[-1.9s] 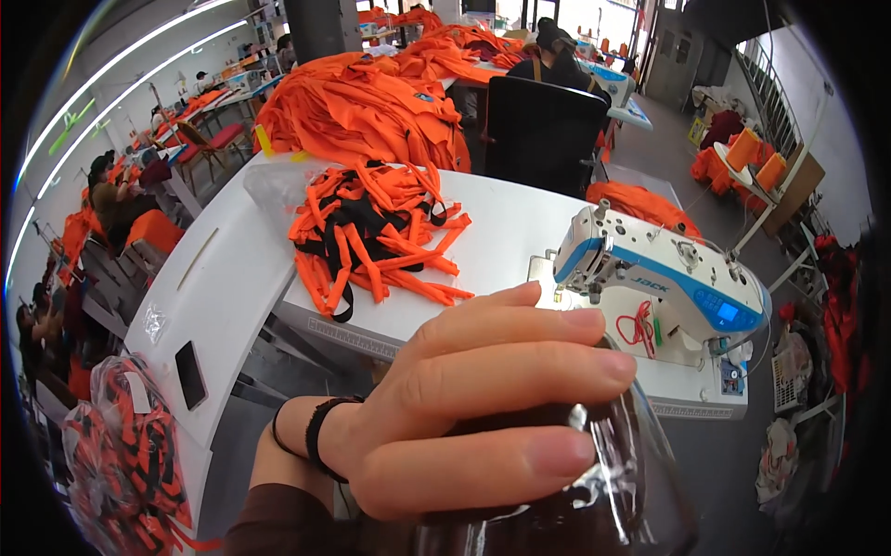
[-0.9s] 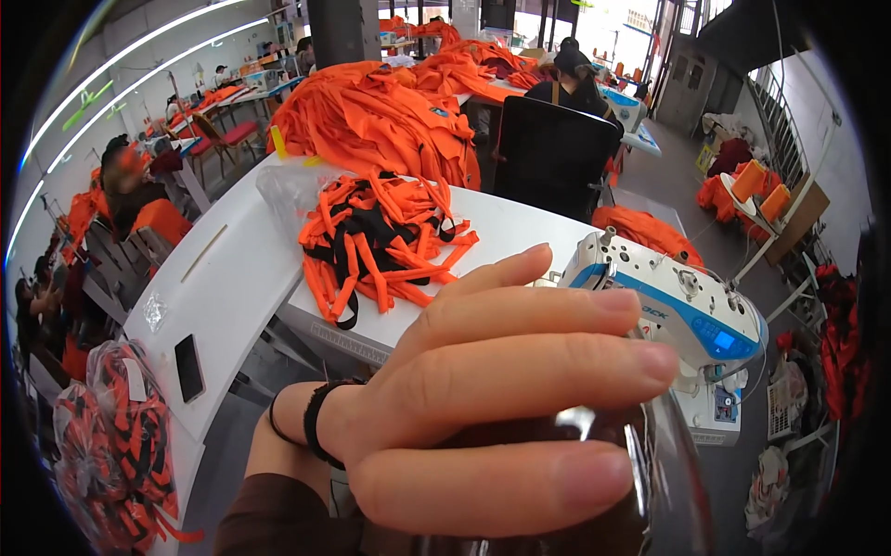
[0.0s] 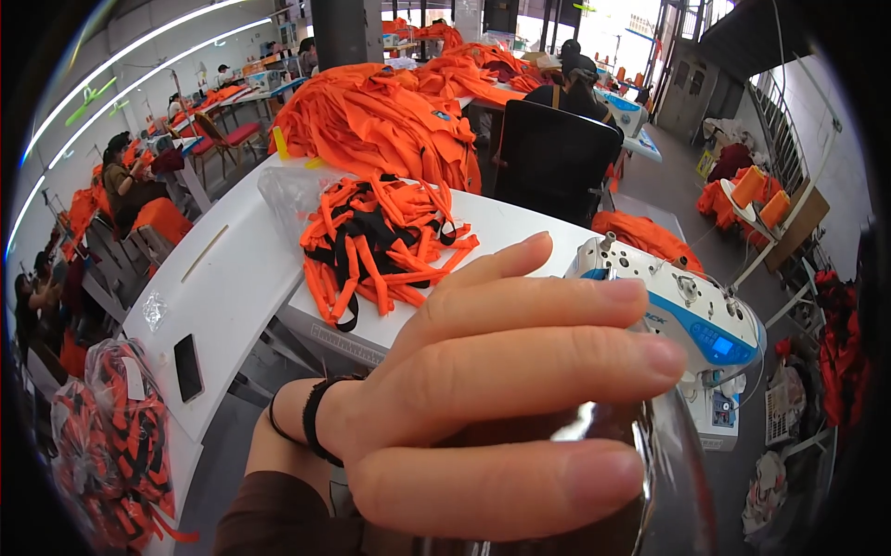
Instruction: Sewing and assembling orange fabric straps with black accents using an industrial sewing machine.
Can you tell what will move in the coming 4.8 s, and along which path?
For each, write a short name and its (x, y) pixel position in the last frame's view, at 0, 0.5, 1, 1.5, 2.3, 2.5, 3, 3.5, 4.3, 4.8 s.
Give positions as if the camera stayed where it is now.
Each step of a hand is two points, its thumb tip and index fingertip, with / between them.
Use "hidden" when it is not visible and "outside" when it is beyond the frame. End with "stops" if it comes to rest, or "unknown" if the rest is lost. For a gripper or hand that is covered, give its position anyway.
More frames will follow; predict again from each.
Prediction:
clear glass jar: (596, 438) (613, 437) (633, 431) (637, 452) (663, 480) (674, 477) (615, 464) (486, 405) (358, 416) (329, 368)
red and white jar lid: hidden hidden hidden hidden hidden hidden hidden (617, 416) (323, 370) (282, 312)
left hand: (651, 423)/(602, 457) (677, 434)/(613, 530) (662, 452)/(677, 461) (681, 478)/outside (617, 508)/outside (642, 505)/outside (660, 431)/(656, 420) (486, 461)/(475, 327) (353, 455)/(404, 402) (348, 416)/(365, 340)
right hand: (649, 432)/(611, 410) (649, 433)/(612, 411) (650, 434)/(613, 413) (649, 435)/(613, 413) (647, 437)/(613, 416) (642, 433)/(610, 411) (645, 441)/(614, 419) (666, 411)/(618, 376) (355, 457)/(313, 401) (312, 384)/(292, 330)

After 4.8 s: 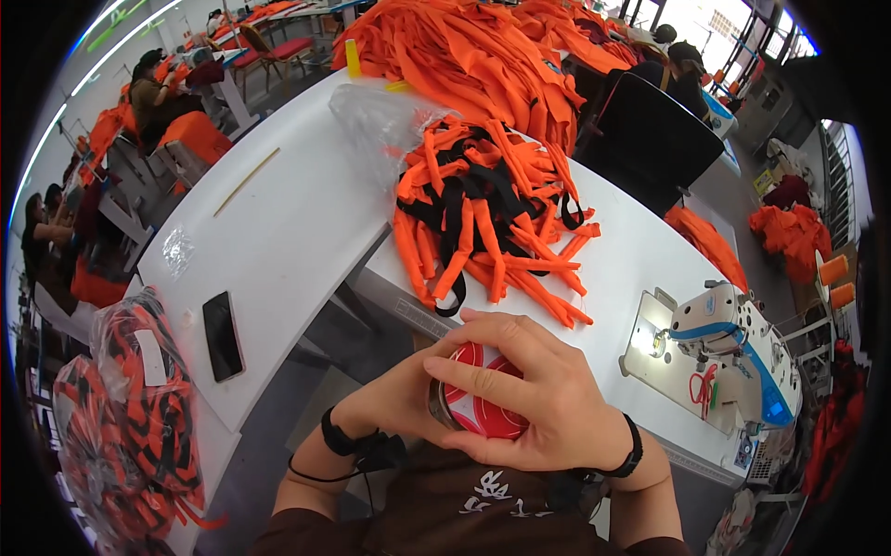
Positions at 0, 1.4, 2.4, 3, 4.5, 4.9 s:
clear glass jar: (464, 398) (253, 251) (266, 256) stops
red and white jar lid: (487, 391) (239, 228) (251, 243) stops
orange and black fabric strap: hidden (495, 193) (602, 273) (599, 458) (594, 455) (570, 428)
left hand: (476, 452)/(501, 355) (283, 262)/(243, 236) (281, 299)/(237, 279) (584, 459)/(584, 464) (589, 443)/(596, 441) (571, 411)/(577, 408)
right hand: (455, 433)/(442, 368) (501, 202)/(497, 184) (631, 331)/(608, 274) (623, 468)/(621, 448) (594, 465)/(594, 471) (677, 423)/(676, 419)

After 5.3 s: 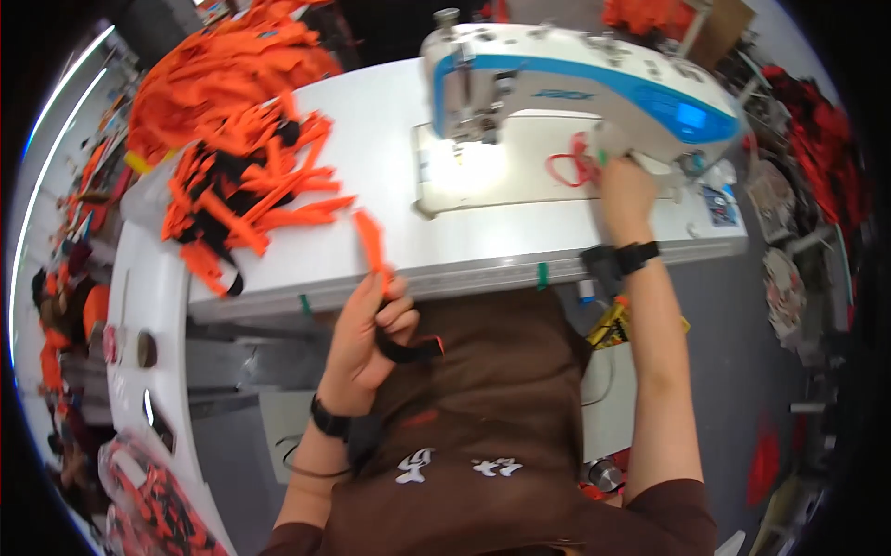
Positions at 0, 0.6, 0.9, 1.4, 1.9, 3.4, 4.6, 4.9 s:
orange and black fabric strap: (384, 317) (389, 291) (383, 293) (356, 301) (357, 302) (381, 296) (385, 310) (379, 288)
green-handled awl: (603, 157) (623, 181) (593, 246) (356, 332) (347, 338) (404, 329) (402, 330) (407, 310)
left hand: (373, 276)/(388, 270) (365, 258)/(392, 268) (358, 256)/(385, 270) (322, 258)/(351, 274) (322, 259)/(347, 278) (368, 270)/(377, 266) (371, 268)/(381, 273) (351, 263)/(372, 250)
right hand: (608, 171)/(610, 178) (639, 187)/(639, 176) (606, 257)/(602, 250) (415, 325)/(386, 293) (402, 333)/(374, 295) (439, 314)/(435, 309) (440, 309)/(434, 309) (443, 297)/(433, 306)

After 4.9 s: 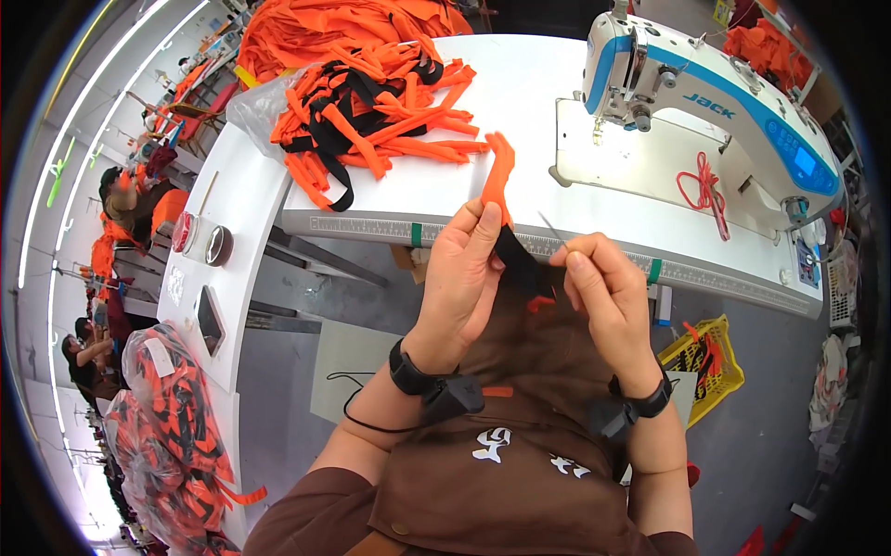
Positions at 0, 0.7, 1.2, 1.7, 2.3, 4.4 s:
orange and black fabric strap: (504, 234) (506, 224) (503, 228) (503, 226) (498, 212) (506, 226)
green-handled awl: (564, 245) (545, 256) (541, 257) (539, 262) (538, 288) (535, 263)
left hand: (485, 200)/(505, 195) (495, 222)/(501, 203) (498, 227)/(504, 208) (506, 226)/(505, 208) (477, 206)/(487, 189) (497, 220)/(496, 209)
right hand: (571, 256)/(557, 264) (552, 267)/(540, 263) (549, 269)/(544, 256) (543, 273)/(526, 280) (542, 300)/(522, 307) (540, 269)/(519, 279)

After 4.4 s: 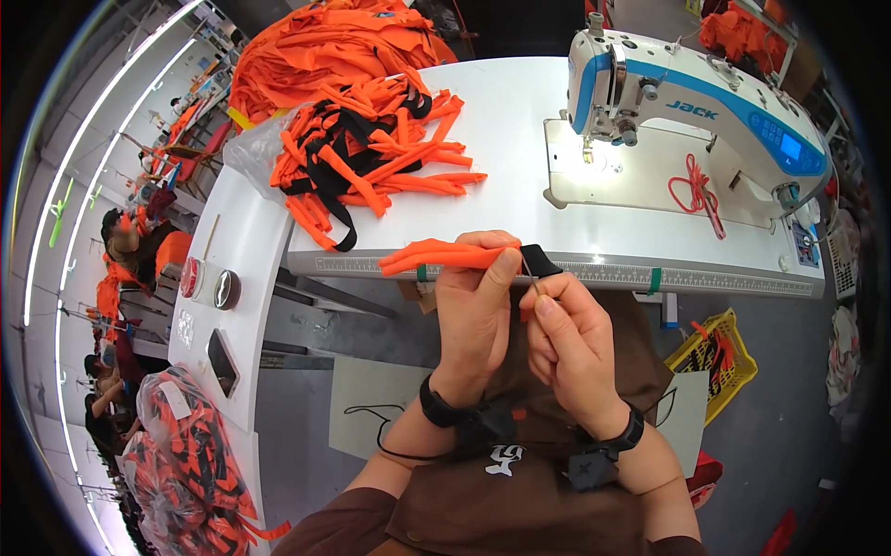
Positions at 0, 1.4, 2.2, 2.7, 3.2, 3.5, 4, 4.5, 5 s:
orange and black fabric strap: (508, 257) (545, 247) (530, 277) (534, 330) (540, 361) (544, 370) (529, 366) (530, 343) (528, 328)
green-handled awl: (539, 291) (702, 179) (708, 190) stops
left hand: (500, 253)/(497, 241) (548, 244)/(545, 222) (513, 250)/(512, 241) (520, 300)/(524, 285) (524, 320)/(526, 313) (538, 343)/(539, 335) (518, 347)/(516, 331) (520, 346)/(528, 333) (514, 349)/(527, 325)
right hand: (544, 295)/(525, 308) (707, 187)/(704, 164) (554, 323)/(564, 323) (542, 372)/(548, 336) (549, 378)/(550, 372) (565, 346)/(565, 347) (533, 351)/(539, 354) (540, 336)/(529, 331) (538, 327)/(529, 318)

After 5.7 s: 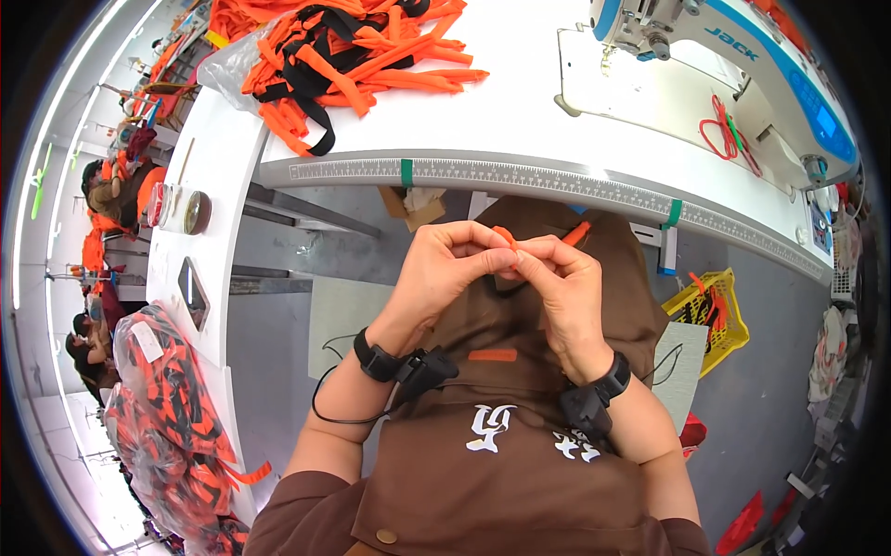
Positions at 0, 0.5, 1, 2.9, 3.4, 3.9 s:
orange and black fabric strap: (508, 250) (526, 240) (517, 239) (511, 254) (503, 265) (505, 267)
left hand: (508, 256)/(509, 249) (514, 235)/(510, 222) (507, 241)/(508, 231) (503, 263)/(501, 254) (488, 269)/(488, 262) (491, 285)/(497, 274)
right hand: (515, 252)/(510, 246) (528, 239)/(535, 237) (526, 242)/(533, 240) (512, 262)/(501, 228) (499, 273)/(497, 248) (508, 281)/(503, 253)

